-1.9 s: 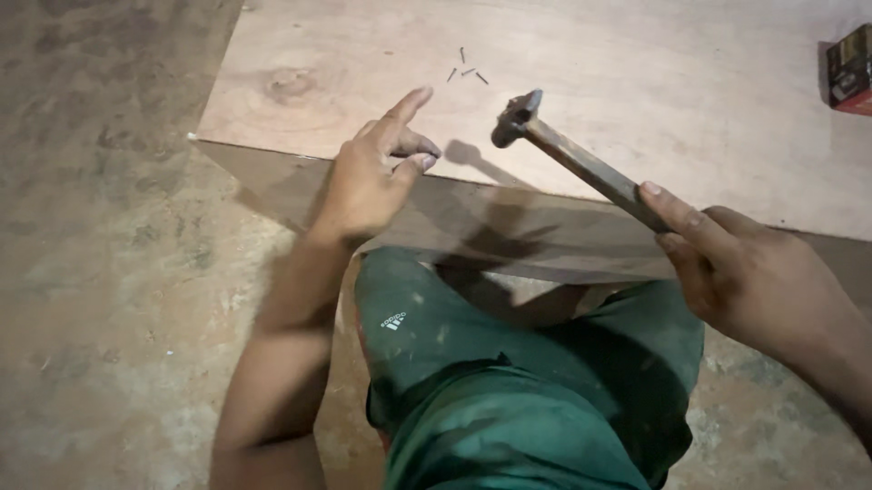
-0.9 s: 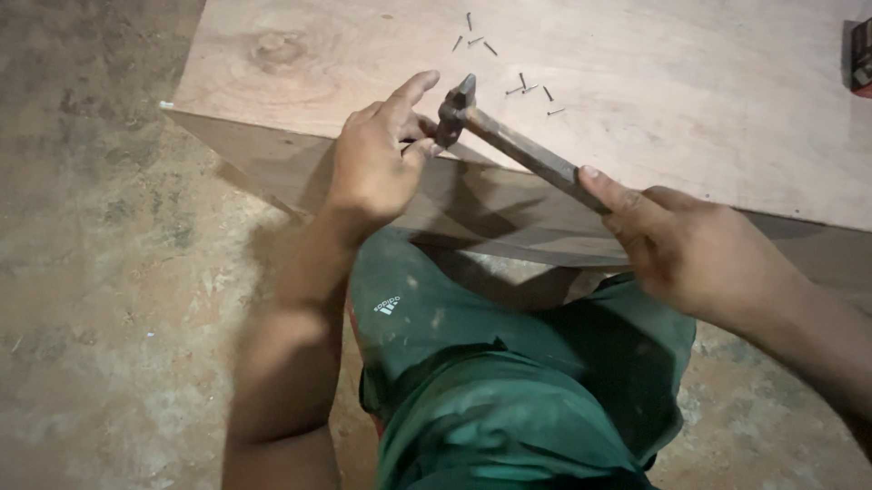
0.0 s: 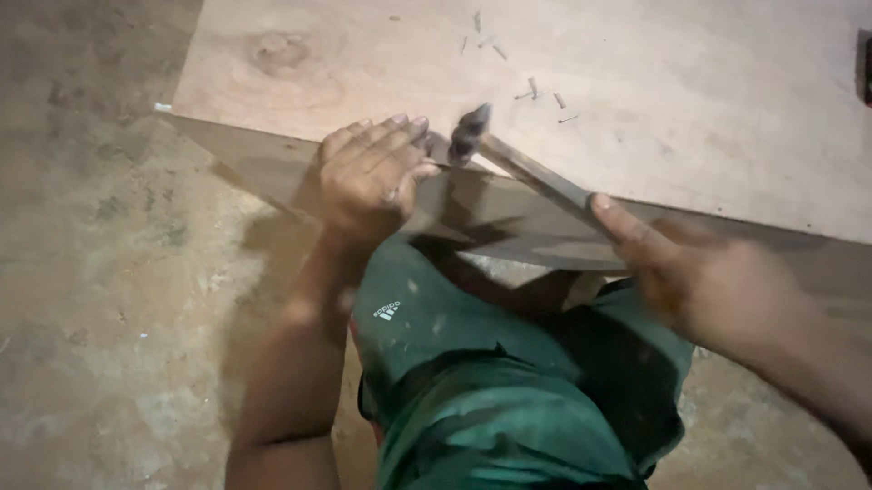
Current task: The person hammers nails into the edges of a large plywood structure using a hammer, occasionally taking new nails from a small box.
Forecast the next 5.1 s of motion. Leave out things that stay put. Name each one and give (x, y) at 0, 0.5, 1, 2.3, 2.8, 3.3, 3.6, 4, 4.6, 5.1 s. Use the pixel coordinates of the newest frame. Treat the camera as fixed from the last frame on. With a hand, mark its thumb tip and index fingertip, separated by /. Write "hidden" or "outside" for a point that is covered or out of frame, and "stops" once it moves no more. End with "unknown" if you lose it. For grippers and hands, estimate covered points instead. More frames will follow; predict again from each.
wooden-handled hammer: (542, 182) (553, 189) (604, 130) (679, 37) (503, 72) (339, 109) (289, 105) (287, 98) (347, 47) outside
small nail: hidden hidden hidden (256, 47) (108, 101) (172, 96) (179, 94) (177, 92) (196, 89) (185, 91)
left hand: (426, 158)/(424, 146) (425, 160)/(421, 157) (426, 163)/(421, 156) (246, 64)/(254, 43) (102, 102)/(104, 85) (167, 106)/(77, 22) (175, 105)/(92, 25) (176, 103)/(102, 41) (170, 102)/(172, 83) (178, 106)/(169, 75)
right hand: (642, 266)/(621, 201) (677, 227)/(678, 243) (689, 252)/(684, 220) (653, 114)/(646, 136) (523, 234)/(536, 228) (495, 234)/(464, 163) (463, 221)/(414, 146) (465, 212)/(423, 149) (490, 185)/(478, 112) (540, 155)/(546, 81)

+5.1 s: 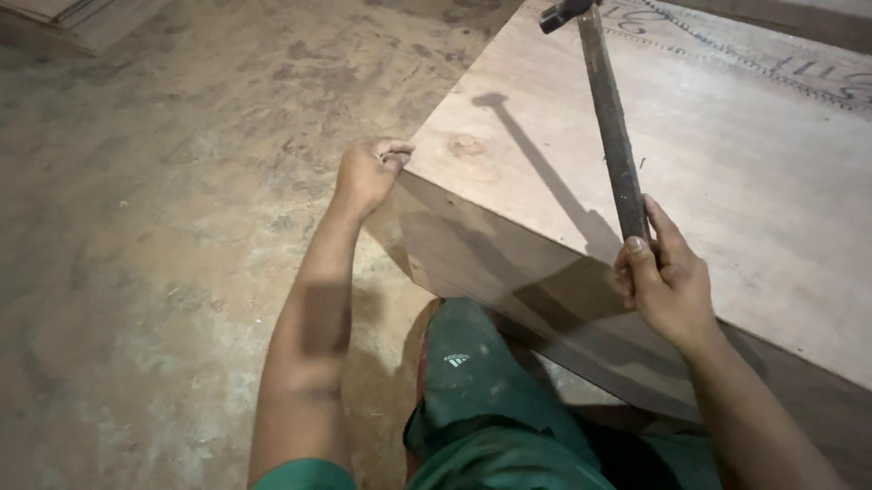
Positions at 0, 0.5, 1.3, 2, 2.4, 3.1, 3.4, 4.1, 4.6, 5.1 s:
wooden-handled hammer: (610, 122) (507, 169) (465, 182) (477, 166) (479, 154) (498, 142) (478, 156) (551, 183) (810, 184) (768, 185)
small nail: (604, 156) (604, 156) (604, 156) (604, 156) (604, 156) (604, 156) (604, 156) (608, 162) (611, 166) (487, 126)
left hand: (403, 157)/(406, 141) (396, 164)/(379, 113) (395, 164)/(381, 119) (401, 150)/(396, 132) (402, 145)/(407, 155) (400, 151)/(408, 150) (401, 148)/(408, 146) (401, 145)/(405, 133) (618, 165)/(600, 157) (492, 143)/(488, 121)
right hand: (633, 242)/(649, 197) (586, 276)/(573, 224) (548, 274)/(527, 225) (558, 267)/(544, 216) (554, 254)/(535, 204) (564, 253)/(558, 204) (562, 256)/(549, 221) (626, 268)/(630, 218) (776, 272)/(780, 238) (743, 277)/(742, 252)

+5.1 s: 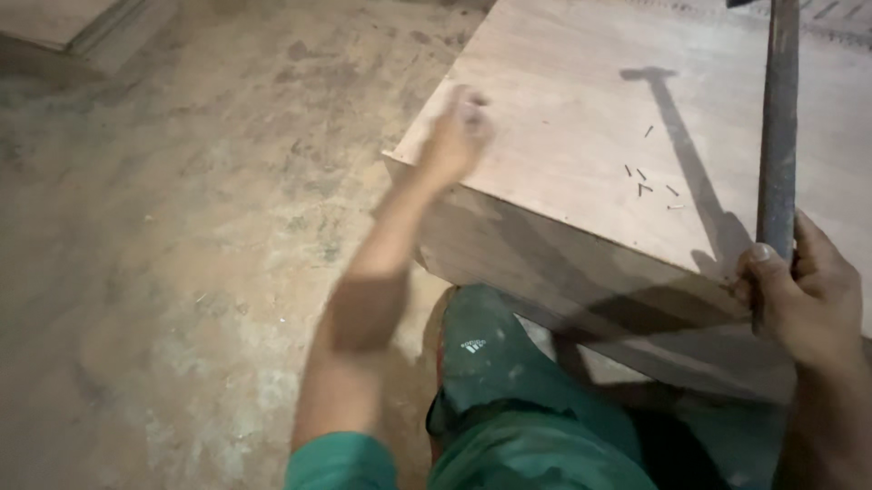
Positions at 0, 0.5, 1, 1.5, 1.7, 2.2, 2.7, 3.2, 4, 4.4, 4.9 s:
wooden-handled hammer: (779, 143) (771, 162) (544, 193) (511, 175) (506, 181) (571, 129) (596, 125) (512, 157) (829, 160) outside outside
small nail: (482, 109) (419, 152) (441, 166) (439, 166) (437, 166) (437, 167) (437, 167) hidden hidden hidden hidden
small nail: (649, 131) (649, 131) (649, 131) (649, 131) (649, 131) (649, 131) (649, 131) (649, 131) (649, 131) (647, 140) (551, 119)
left hand: (488, 126)/(482, 103) (415, 153)/(420, 143) (434, 168)/(406, 109) (436, 168)/(413, 113) (435, 168)/(415, 113) (421, 175)/(417, 143) (424, 174)/(420, 145) (422, 174)/(421, 148) (486, 149)/(491, 132) (652, 136)/(634, 131) (550, 131)/(554, 100)
right hand: (756, 243)/(756, 217) (726, 288)/(737, 266) (646, 298)/(617, 239) (599, 268)/(580, 212) (593, 266)/(573, 215) (631, 232)/(630, 181) (638, 232)/(648, 184) (602, 270)/(576, 217) (798, 242)/(801, 239) (818, 250)/(825, 265) (818, 254)/(822, 265)

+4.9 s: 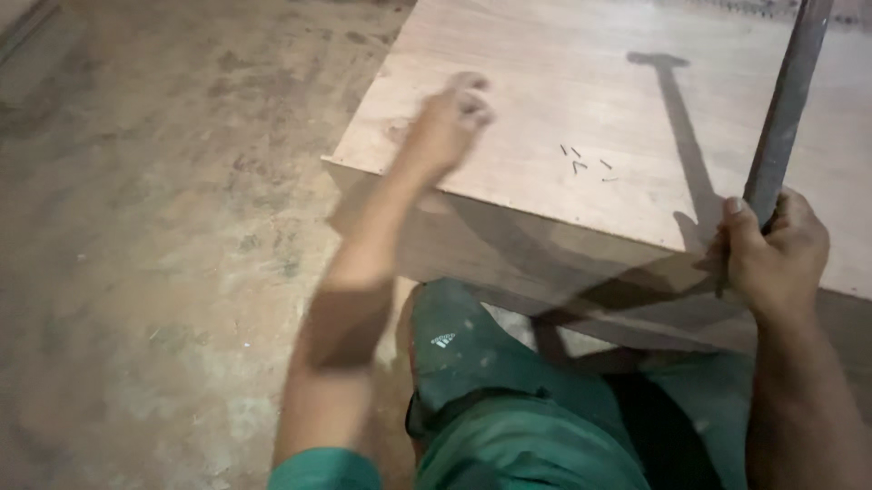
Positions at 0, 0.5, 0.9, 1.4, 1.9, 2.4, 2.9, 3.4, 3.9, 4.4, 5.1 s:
wooden-handled hammer: (785, 116) (684, 133) (541, 177) (513, 177) (523, 173) (535, 140) (516, 201) (667, 127) outside outside outside
small nail: (484, 103) (416, 166) (430, 176) (435, 177) (434, 183) (434, 183) hidden hidden hidden hidden hidden
left hand: (482, 116)/(483, 84) (416, 168)/(415, 156) (426, 179)/(410, 118) (428, 180)/(414, 121) (420, 191)/(411, 154) (405, 187)/(411, 176) (408, 188)/(413, 175) (415, 181)/(411, 163) (606, 193)/(607, 130) (797, 207)/(829, 162) (779, 225)/(803, 194)
right hand: (738, 204)/(743, 214) (686, 250)/(708, 238) (641, 270)/(615, 213) (613, 257)/(584, 215) (645, 271)/(619, 231) (631, 241)/(605, 197) (612, 275)/(582, 225) (761, 227)/(787, 170) outside outside outside

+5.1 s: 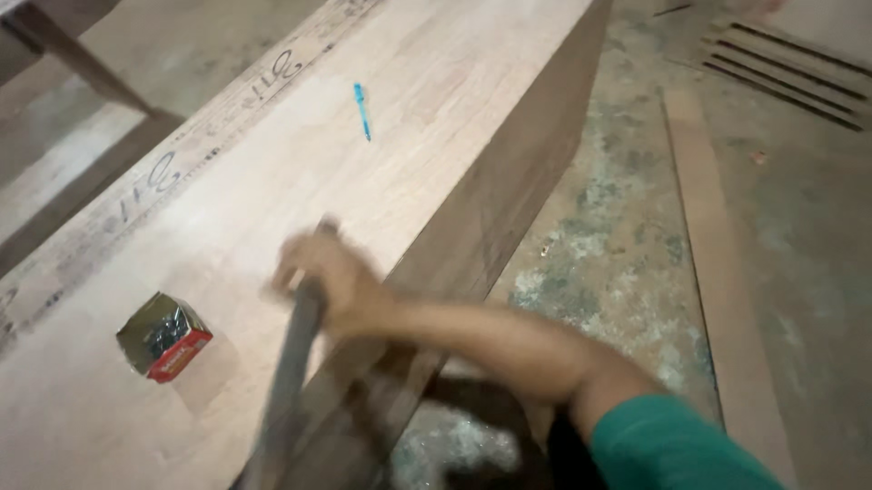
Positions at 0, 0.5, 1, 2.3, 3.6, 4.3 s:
wooden-handled hammer: (292, 367) (427, 173) (436, 173) (521, 66) (699, 147) (694, 26)
bunch of small nails: hidden (171, 431) (320, 226) (408, 101) (418, 116) (420, 124)
left hand: (172, 463)/(153, 429) (202, 431)/(185, 412) (336, 221)/(320, 211) (441, 97)/(399, 83) (436, 116)/(426, 114) (571, 6)/(567, 6)
right hand: (268, 300)/(287, 288) (431, 121)/(444, 118) (428, 132)/(441, 116) (527, 31)/(530, 21) (665, 105)/(672, 124) (734, 64)/(735, 69)

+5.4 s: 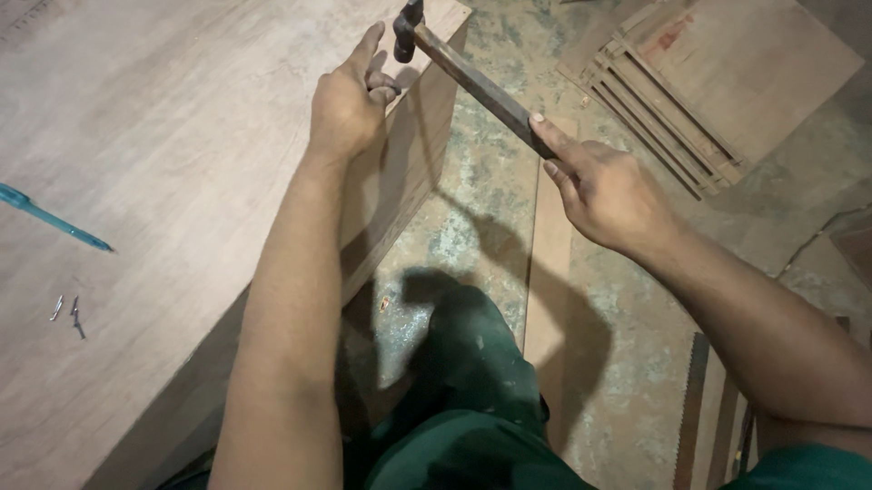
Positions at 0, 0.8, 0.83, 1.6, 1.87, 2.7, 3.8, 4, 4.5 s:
wooden-handled hammer: (480, 88) (477, 69) (477, 68) (475, 92) (477, 84) (543, 249) (504, 230) (548, 198) (611, 180)
small nail: hidden hidden hidden hidden hidden (127, 266) (260, 213) (308, 172) (317, 154)
left hand: (383, 93)/(376, 23) (386, 90)/(374, 21) (386, 90)/(372, 22) (382, 93)/(373, 32) (377, 90)/(379, 44) (132, 272)/(127, 261) (255, 218)/(246, 205) (305, 179)/(306, 164) (312, 158)/(322, 149)
right hand: (550, 170)/(536, 116) (542, 163)/(533, 106) (543, 163)/(534, 107) (541, 168)/(526, 122) (543, 169)/(527, 127) (514, 290)/(521, 294) (511, 289)/(512, 293) (550, 259)/(551, 263) (595, 240)/(594, 246)

